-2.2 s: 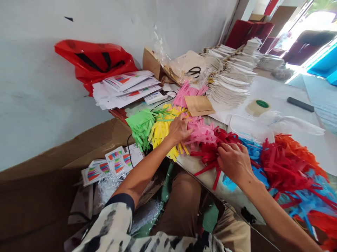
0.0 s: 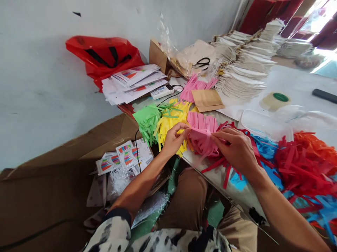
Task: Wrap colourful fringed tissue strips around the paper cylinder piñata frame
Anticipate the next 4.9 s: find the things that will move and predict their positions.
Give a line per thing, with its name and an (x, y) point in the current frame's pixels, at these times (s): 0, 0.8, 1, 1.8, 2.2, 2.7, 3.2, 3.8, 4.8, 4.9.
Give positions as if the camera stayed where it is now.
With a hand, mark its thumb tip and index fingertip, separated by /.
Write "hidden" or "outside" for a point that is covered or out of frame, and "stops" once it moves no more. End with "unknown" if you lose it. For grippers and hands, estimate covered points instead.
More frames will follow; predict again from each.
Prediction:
pink fringed tissue sheet: (201, 137) (211, 128) (226, 144) outside outside (274, 224) (280, 227) (275, 216) (268, 209) (268, 209)
left hand: (192, 130)/(189, 130) (193, 127)/(198, 126) (190, 136)/(198, 138) outside outside (271, 205)/(276, 197) (258, 236)/(274, 225) (260, 220)/(263, 221) (254, 192)/(248, 189) (253, 192)/(247, 187)
right hand: (213, 137)/(210, 138) (229, 128)/(225, 128) unknown

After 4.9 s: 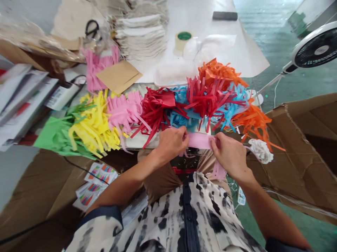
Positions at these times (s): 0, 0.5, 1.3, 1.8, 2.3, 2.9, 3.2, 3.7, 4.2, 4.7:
pink fringed tissue sheet: (199, 141) (204, 140) (196, 140) (207, 144) (204, 147) (202, 144) (202, 144) (202, 143) (196, 143) (208, 145)
left hand: (186, 136)/(184, 136) (207, 159)/(209, 145) (181, 144)/(178, 144) (201, 160)/(206, 149) (195, 150)/(195, 149) (189, 141)/(187, 143) (189, 140)/(187, 142) (193, 140)/(195, 136) (175, 140)/(178, 143) (200, 147)/(201, 147)
right hand: (211, 139)/(215, 142) (214, 139)/(217, 141) (215, 155)/(211, 150) (216, 156)/(213, 152) (219, 155)/(215, 152) (216, 146)/(221, 150) (216, 145)/(220, 149) (216, 144)/(220, 143) (223, 156)/(217, 152) (213, 152)/(214, 148)

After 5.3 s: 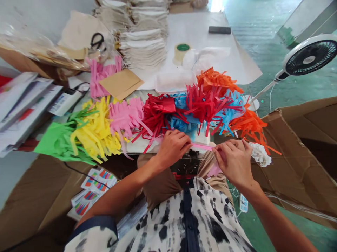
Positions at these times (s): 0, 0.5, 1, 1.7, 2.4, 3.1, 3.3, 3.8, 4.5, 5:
pink fringed tissue sheet: (201, 146) (201, 146) (207, 147) (202, 146) (202, 146) (201, 145) (207, 147) (200, 160) (190, 158) (185, 143)
left hand: (192, 145)/(188, 144) (191, 143)/(188, 143) (195, 149)/(200, 147) (197, 145)/(194, 145) (194, 143)/(191, 143) (192, 141)/(195, 139) (196, 150)/(201, 147) (197, 162)/(199, 157) (203, 150)/(202, 148) (203, 120)/(198, 124)
right hand: (215, 149)/(216, 151) (214, 148)/(217, 150) (220, 152)/(212, 147) (210, 148)/(210, 148) (212, 147)/(214, 148) (215, 148)/(216, 149) (217, 150)/(216, 146) (204, 161)/(202, 158) (208, 138)/(206, 137) (200, 111)/(197, 119)

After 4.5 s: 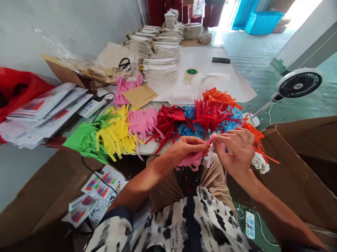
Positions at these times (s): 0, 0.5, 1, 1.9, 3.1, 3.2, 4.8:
pink fringed tissue sheet: (199, 155) (196, 143) (181, 140) (185, 141) (206, 151) (206, 154) hidden
left hand: (211, 147)/(209, 149) (211, 124)/(206, 128) (188, 119)/(186, 116) (195, 126)/(192, 121) (219, 145)/(216, 145) (219, 145)/(213, 143) (135, 117)/(138, 116)
right hand: (213, 140)/(212, 140) (208, 118)/(205, 125) (184, 98)/(185, 98) (190, 113)/(192, 113) (216, 143)/(217, 143) (214, 145)/(215, 144) unknown

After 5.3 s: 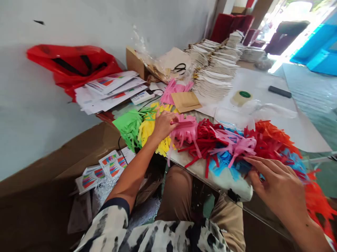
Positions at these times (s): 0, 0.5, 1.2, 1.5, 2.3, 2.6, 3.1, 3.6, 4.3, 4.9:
pink fringed tissue sheet: (184, 128) (188, 130) (183, 130) (182, 131) (230, 112) (255, 166) (320, 243) outside (264, 210) (258, 206)
left hand: (178, 123)/(178, 124) (184, 120)/(181, 124) (173, 114)/(174, 120) (173, 121)/(174, 125) (175, 126)/(174, 130) (258, 167)/(245, 152) outside/(331, 244) outside (239, 182)/(241, 175) (251, 215)/(260, 210)
right hand: (253, 170)/(245, 160) (298, 220)/(296, 200) (189, 128)/(186, 130) (189, 127)/(186, 128) (277, 93)/(266, 94) (301, 164)/(289, 162) outside outside (291, 218)/(313, 244) (268, 227)/(267, 204)

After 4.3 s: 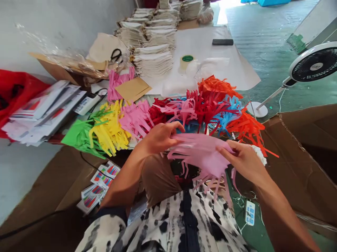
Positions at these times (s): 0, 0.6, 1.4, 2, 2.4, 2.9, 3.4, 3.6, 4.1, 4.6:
pink fringed tissue sheet: (204, 152) (210, 151) (205, 147) (204, 146) (213, 149) (200, 146) (211, 147) (210, 145) (209, 145) (205, 147)
left hand: (181, 142)/(183, 134) (204, 160)/(210, 153) (195, 144)/(191, 147) (197, 141)/(194, 137) (207, 162)/(209, 153) (184, 149)/(182, 151) (204, 152)/(206, 151) (207, 154)/(205, 150) (201, 150)/(202, 150) (194, 144)/(190, 145)
right hand: (217, 148)/(234, 158) (213, 162)/(211, 146) (216, 146)/(221, 154) (215, 145)/(221, 152) (231, 143)/(228, 137) (224, 160)/(217, 154) (217, 157)/(215, 149) (215, 153)/(211, 150) (217, 152)/(213, 152) (218, 148)/(222, 153)

